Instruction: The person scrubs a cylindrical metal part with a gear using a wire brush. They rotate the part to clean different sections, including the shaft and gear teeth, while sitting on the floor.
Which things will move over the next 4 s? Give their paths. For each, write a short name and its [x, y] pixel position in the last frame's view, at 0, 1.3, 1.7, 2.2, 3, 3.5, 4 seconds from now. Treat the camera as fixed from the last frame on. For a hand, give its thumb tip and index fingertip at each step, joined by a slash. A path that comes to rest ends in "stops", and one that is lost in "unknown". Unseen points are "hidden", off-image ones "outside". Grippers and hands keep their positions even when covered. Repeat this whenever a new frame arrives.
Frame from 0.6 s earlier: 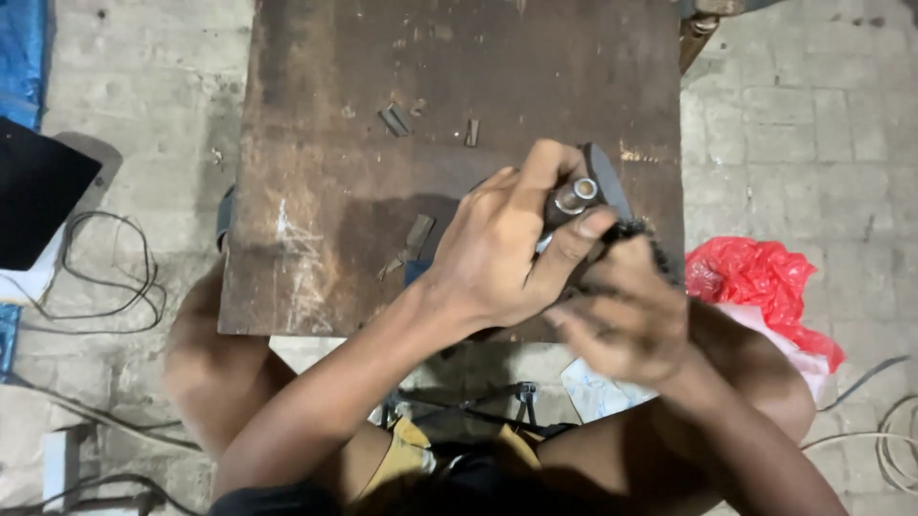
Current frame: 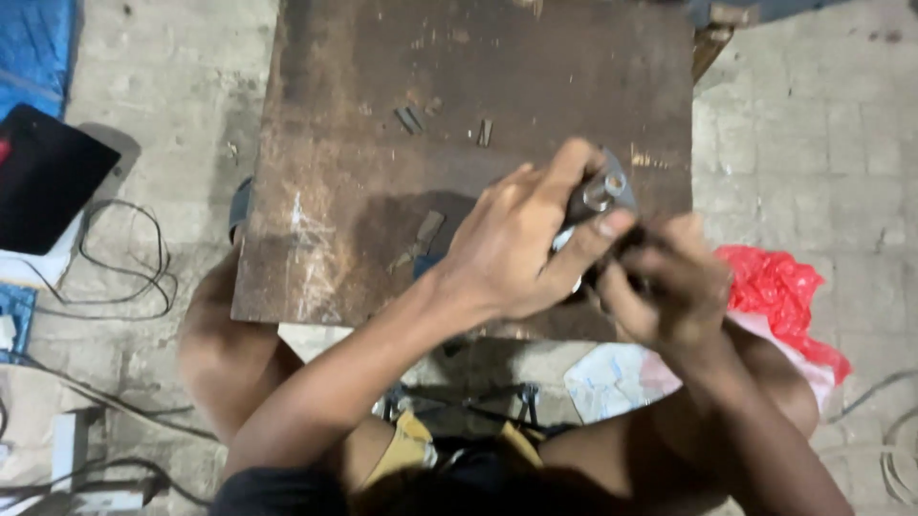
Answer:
metal crankshaft with gear and connecting rod: [585, 229] [534, 236] [573, 239] [577, 225] [576, 238] [442, 191] [440, 188]
left hand: [615, 213]/[596, 185] [549, 179]/[556, 169] [604, 213]/[605, 180] [610, 200]/[598, 161] [610, 209]/[601, 173] [361, 99]/[393, 103] [358, 102]/[390, 113]
right hand: [605, 270]/[621, 266] [609, 210]/[610, 203] [631, 203]/[633, 199] [575, 287]/[574, 279] [644, 204]/[652, 207] [586, 234]/[587, 226] [553, 210]/[545, 209]

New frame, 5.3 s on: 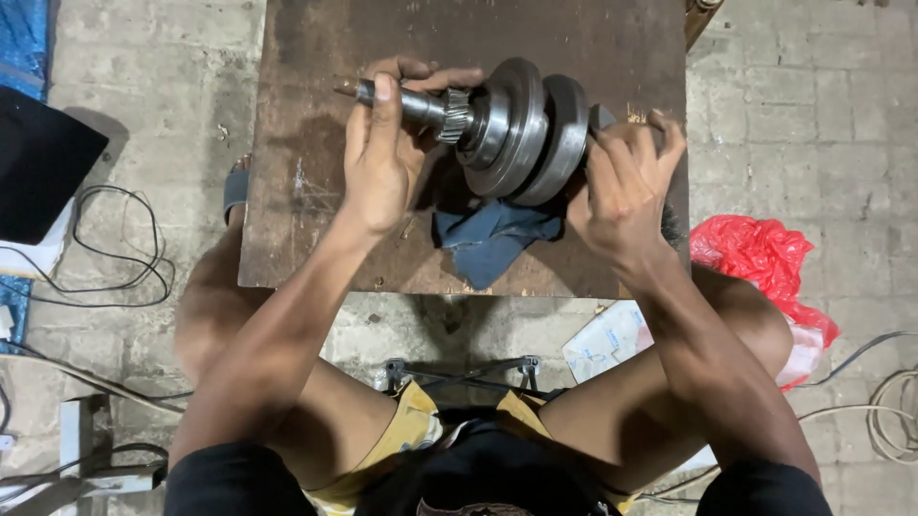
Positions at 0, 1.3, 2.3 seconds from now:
metal crankshaft with gear and connecting rod: [505, 130] [479, 92] [471, 135]
left hand: [377, 83]/[423, 70] [376, 52]/[391, 54] [404, 77]/[382, 98]
right hand: [597, 165]/[581, 134] [556, 127]/[553, 92] [549, 159]/[542, 131]

